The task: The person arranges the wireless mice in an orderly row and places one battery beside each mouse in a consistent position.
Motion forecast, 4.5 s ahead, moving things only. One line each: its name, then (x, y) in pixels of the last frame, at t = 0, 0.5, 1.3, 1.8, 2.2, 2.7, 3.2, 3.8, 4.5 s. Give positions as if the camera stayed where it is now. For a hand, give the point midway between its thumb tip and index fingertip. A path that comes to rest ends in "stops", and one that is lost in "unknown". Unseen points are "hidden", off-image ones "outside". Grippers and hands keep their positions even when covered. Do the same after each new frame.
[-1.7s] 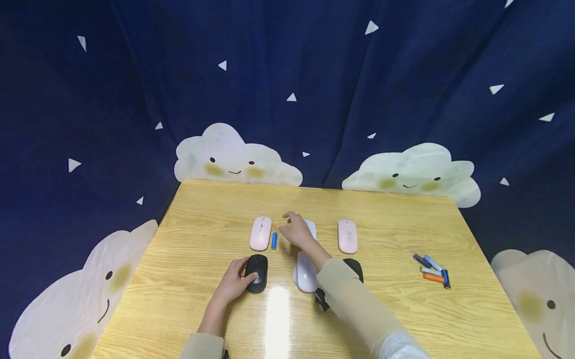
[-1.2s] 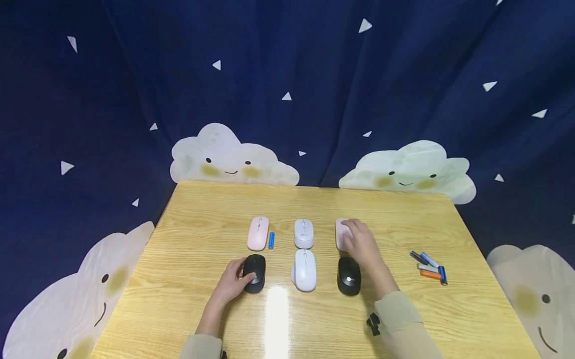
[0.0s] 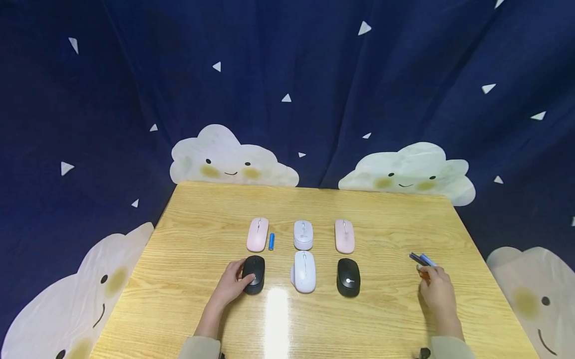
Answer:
orange battery: hidden (421, 276) (416, 274) (391, 242) (355, 226) (330, 229) (317, 234) stops
right hand: (424, 275) (423, 275) (417, 273) (391, 242) (358, 224) (332, 223) (320, 230) stops

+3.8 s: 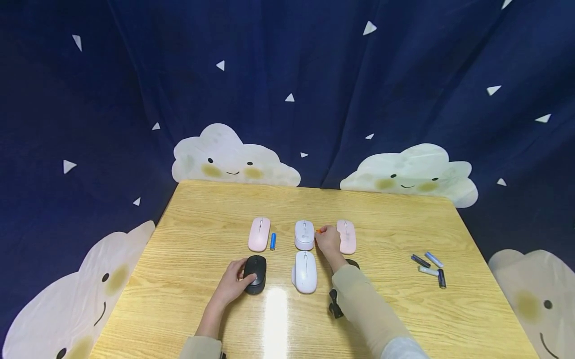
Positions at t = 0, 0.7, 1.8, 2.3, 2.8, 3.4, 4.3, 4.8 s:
pale gray battery: (429, 271) (429, 271) (429, 271) (429, 271) (425, 270) (421, 269) (411, 270) (400, 244)
right hand: (321, 234) (321, 233) (352, 224) (394, 243) (421, 265) (424, 270) (412, 268) (400, 240)

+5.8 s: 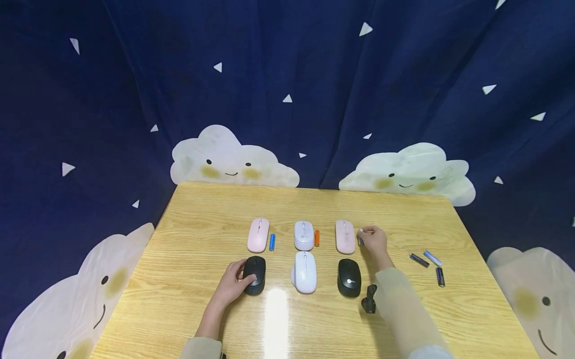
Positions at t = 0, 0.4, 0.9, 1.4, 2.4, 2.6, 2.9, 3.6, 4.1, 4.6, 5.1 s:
black battery with blue end: (420, 260) (420, 260) (420, 260) (420, 260) (420, 260) (420, 260) (414, 258) (408, 254) (372, 242) (318, 249) (283, 262)
right hand: (363, 231) (362, 234) (361, 235) (365, 228) (409, 249) (411, 255) (413, 256) (409, 252) (375, 236) (320, 242) (284, 255)

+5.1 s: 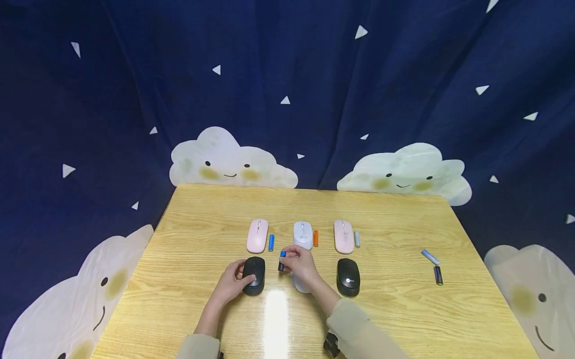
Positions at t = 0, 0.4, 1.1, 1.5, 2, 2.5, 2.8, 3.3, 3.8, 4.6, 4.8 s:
black battery with blue end: (282, 261) (272, 272) stops
right hand: (283, 255) (274, 267) (271, 269) (271, 269) (279, 254) (342, 233) (388, 236) (436, 259) (444, 272) stops

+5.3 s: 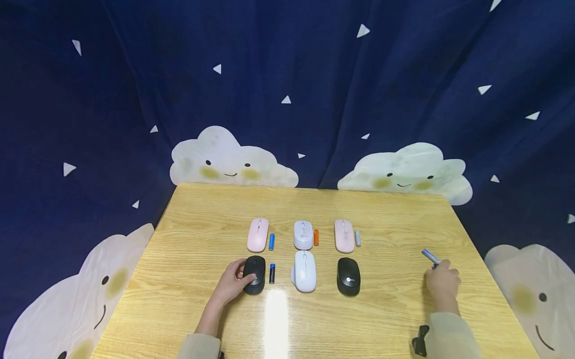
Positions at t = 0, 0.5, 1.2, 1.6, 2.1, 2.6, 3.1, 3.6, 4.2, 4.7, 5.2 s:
dark navy battery: (435, 267) (406, 249) (342, 249) (326, 256) (321, 263) (321, 265) (320, 265) (320, 269) stops
right hand: (440, 268) (411, 252) (344, 250) (329, 258) (324, 268) (323, 269) (324, 267) (331, 249) (387, 232) (417, 242) (423, 253)

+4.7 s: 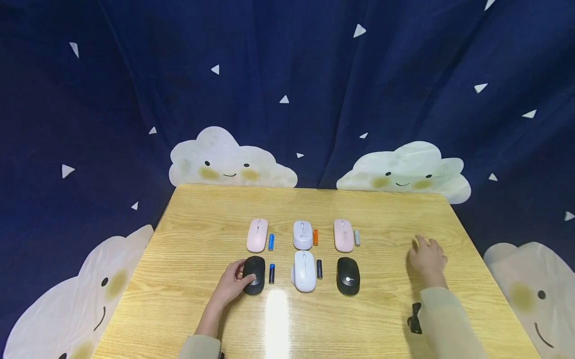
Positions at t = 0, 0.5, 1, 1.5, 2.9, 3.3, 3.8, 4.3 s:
light blue battery: hidden hidden hidden (414, 246) (369, 268) (366, 273) stops
right hand: (416, 241) (422, 252) (422, 253) (415, 244) (369, 265) (366, 270) stops

